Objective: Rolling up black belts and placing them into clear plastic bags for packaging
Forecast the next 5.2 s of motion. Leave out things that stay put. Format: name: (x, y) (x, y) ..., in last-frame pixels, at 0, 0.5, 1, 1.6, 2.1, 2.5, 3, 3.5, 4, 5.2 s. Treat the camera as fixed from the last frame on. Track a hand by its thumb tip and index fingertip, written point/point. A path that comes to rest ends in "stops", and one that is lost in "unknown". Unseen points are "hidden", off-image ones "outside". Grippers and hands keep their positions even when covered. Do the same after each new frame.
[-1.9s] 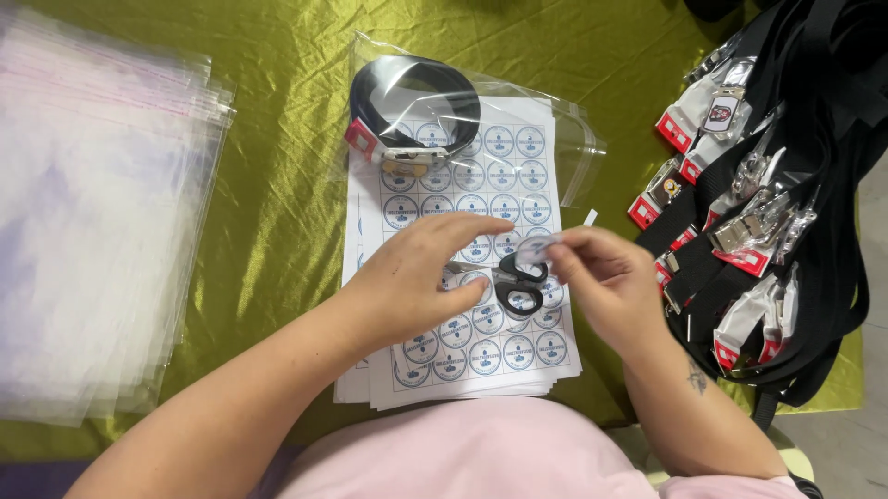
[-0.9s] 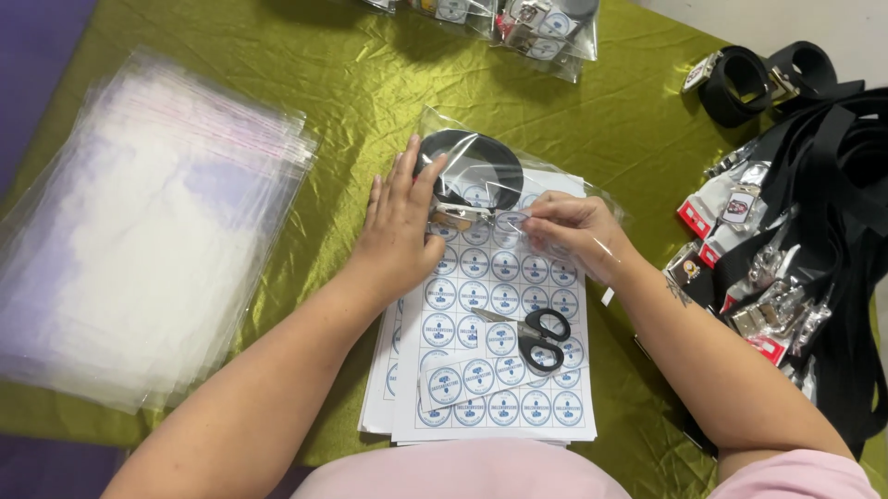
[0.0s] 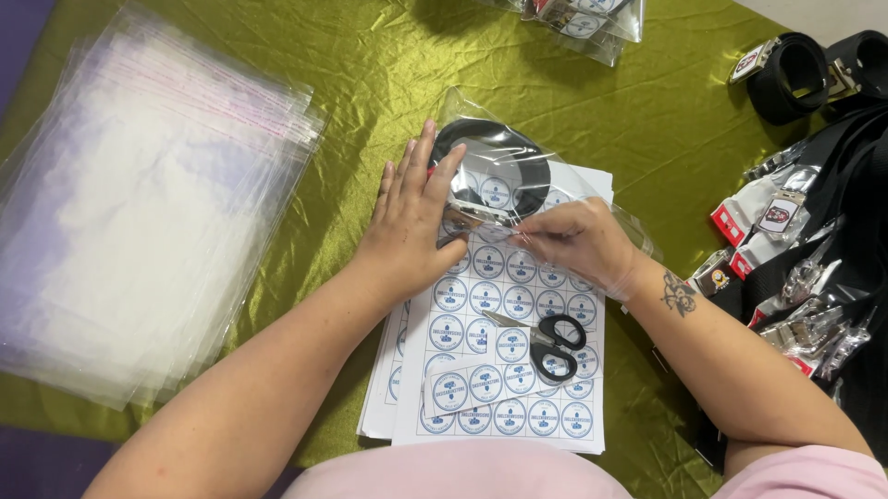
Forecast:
clear plastic bag with rolled black belt: (494, 172) (495, 173) (496, 177) (514, 228) (501, 242) (526, 247) (529, 252) (528, 267) (530, 269) (537, 238)
left hand: (460, 240)/(463, 146) (460, 241)/(463, 146) (464, 246)/(462, 159) (521, 293)/(479, 277) (461, 191)/(469, 175) (480, 189)/(491, 179) (511, 227)/(505, 211) (517, 233)/(513, 214) (497, 218)/(502, 217) (487, 204)/(480, 197)
right hand: (514, 237)/(509, 229) (515, 233)/(514, 232) (593, 226)/(591, 226) (597, 238)/(582, 241) (572, 217)/(565, 218) (633, 218)/(618, 220) (639, 231)/(626, 228) (630, 239)/(619, 238) (637, 240)/(629, 242) (646, 230)/(644, 217)

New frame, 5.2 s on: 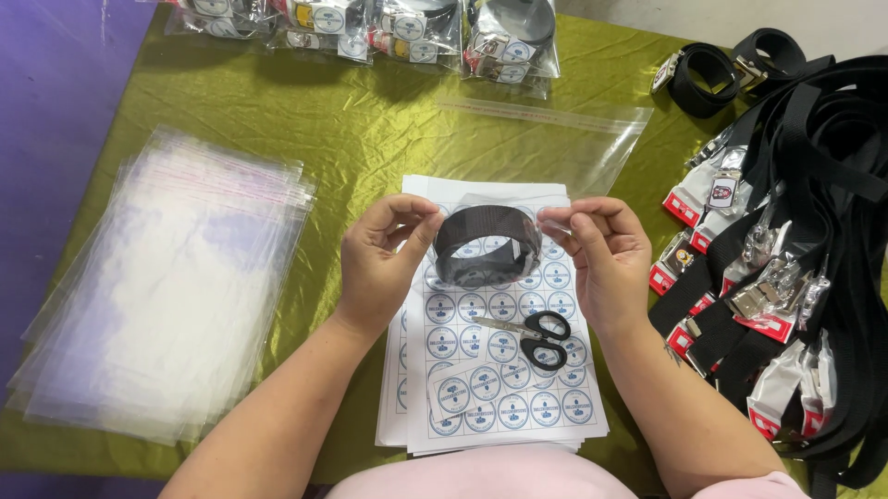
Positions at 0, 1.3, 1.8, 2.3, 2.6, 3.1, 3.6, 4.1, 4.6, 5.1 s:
clear plastic bag with rolled black belt: (490, 238) (479, 242) (475, 251) (469, 211) (459, 223) (463, 241) (474, 224) (623, 32) (606, 19) (596, 40)
left hand: (439, 217)/(433, 213) (421, 206)/(427, 192) (415, 212)/(413, 210) (339, 213)/(464, 184) (395, 199)/(455, 201) (401, 202)/(447, 220) (432, 210)/(448, 207) (421, 210)/(431, 199) stops
right hand: (579, 217)/(577, 207) (574, 213)/(570, 203) (577, 228)/(575, 222) (563, 225)/(561, 222) (554, 216)/(540, 214) (515, 248)/(520, 227) (512, 243)/(509, 230) (657, 55)/(652, 63) (639, 42)/(634, 49) (623, 48)/(627, 57)

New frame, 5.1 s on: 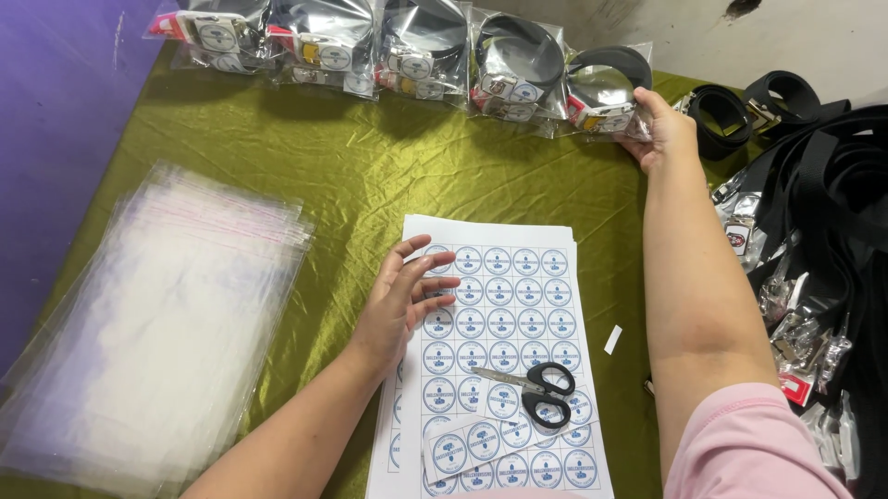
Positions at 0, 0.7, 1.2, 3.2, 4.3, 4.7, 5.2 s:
clear plastic bag with rolled black belt: (608, 90) (604, 90) (602, 96) (597, 108) stops
long black belt with metal buckle: hidden hidden hidden (848, 106) (638, 182) (649, 177) (699, 188)
left hand: (424, 257)/(430, 240) (426, 259)/(432, 241) (429, 260)/(436, 244) (445, 272)/(449, 251) (480, 308)/(491, 313) (481, 319)/(485, 316) (477, 318)/(482, 315)
right hand: (634, 89)/(638, 97) (634, 89)/(639, 100) (642, 96)/(653, 121) outside (677, 235)/(687, 190) (727, 225)/(722, 213) unknown

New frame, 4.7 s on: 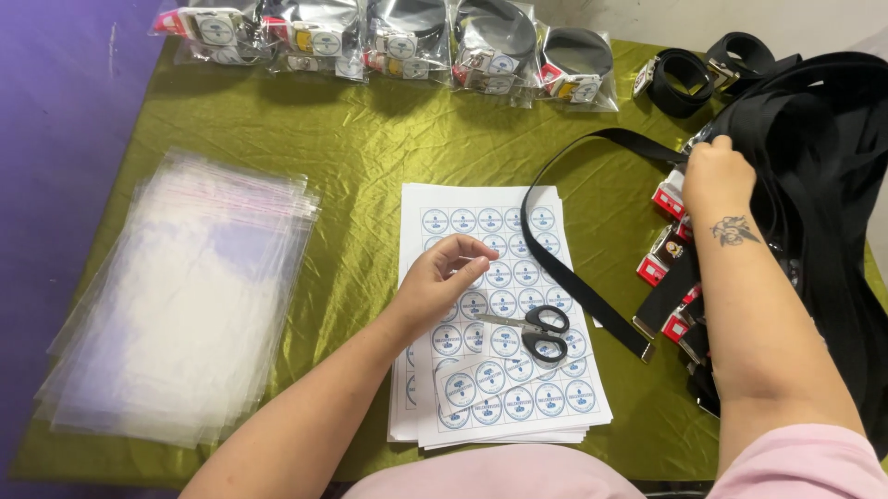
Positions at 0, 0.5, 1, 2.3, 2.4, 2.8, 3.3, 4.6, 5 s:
long black belt with metal buckle: (631, 140) (675, 135) (797, 123) (540, 200) (537, 202) (561, 189) stops
left hand: (487, 261)/(491, 260) (484, 261)/(488, 260) (487, 250)/(494, 240) (433, 247)/(423, 193) (432, 249)/(417, 186) (446, 271)/(443, 234) (473, 280)/(475, 232) (469, 266)/(473, 270) (470, 266)/(475, 268)

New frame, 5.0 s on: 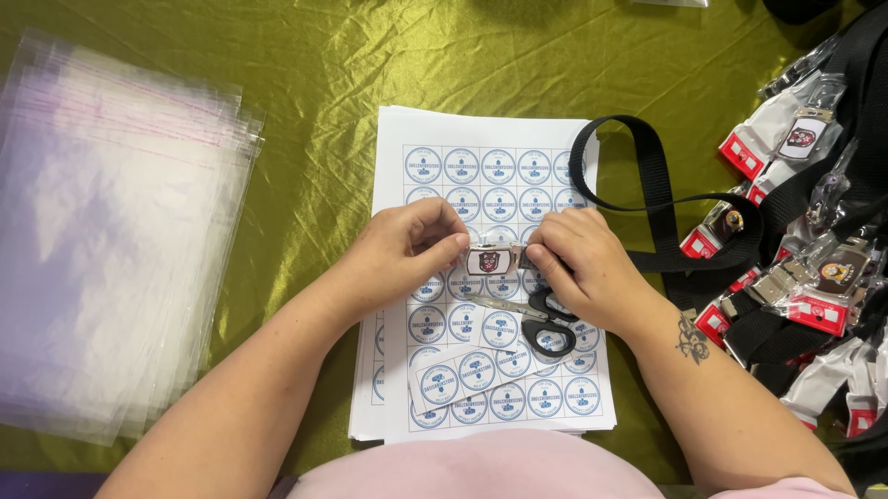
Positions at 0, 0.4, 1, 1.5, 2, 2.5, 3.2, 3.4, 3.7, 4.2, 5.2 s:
long black belt with metal buckle: (608, 139) (611, 137) (614, 137) (614, 137) (621, 137) (610, 129) (599, 129) (600, 129) (602, 129) (590, 134) (582, 189)
left hand: (459, 242)/(466, 242) (461, 238)/(472, 224) (475, 240)/(460, 263) (473, 240)/(456, 260) (459, 237)/(446, 251) (454, 223)/(447, 198) (493, 259)/(494, 211) (511, 284)/(519, 244) (512, 307)/(544, 273) (503, 290)/(501, 279) (492, 258)/(481, 260)
right hand: (527, 246)/(535, 261) (532, 250)/(534, 246) (561, 239)/(559, 254) (558, 249)/(559, 275) (548, 241)/(541, 245) (536, 262)/(536, 275) (542, 282)/(537, 299) (534, 284)/(536, 297) (506, 297)/(518, 299) (517, 297)/(531, 299) (519, 286)/(525, 290)

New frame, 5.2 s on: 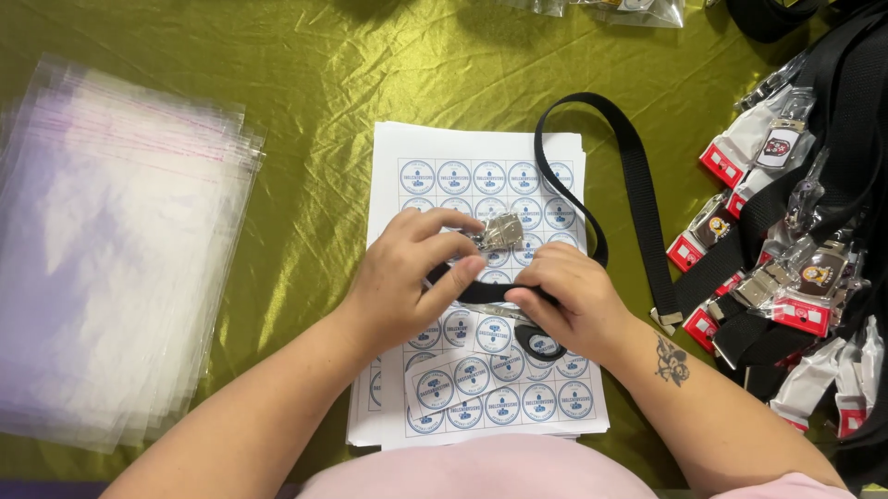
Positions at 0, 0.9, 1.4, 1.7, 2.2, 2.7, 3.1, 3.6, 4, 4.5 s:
long black belt with metal buckle: (566, 194) (581, 224) (589, 245) (577, 256) (538, 280) (517, 265) (502, 291) (489, 274) (488, 279) (471, 274)
left hand: (482, 260)/(473, 264) (379, 179)/(413, 212) (450, 224)/(447, 221) (499, 286)/(482, 283) (394, 212)/(405, 246) (431, 236)/(436, 246) (507, 300)/(489, 289) (460, 252)/(452, 254) (490, 272)/(474, 267) (459, 261)/(454, 268)
right hand: (510, 288)/(516, 292) (525, 273)/(526, 279) (518, 273)/(522, 279) (504, 293)/(509, 294) (523, 278)/(523, 282) (528, 267)/(533, 272) (507, 288)/(510, 292) (522, 282)/(522, 283) stops

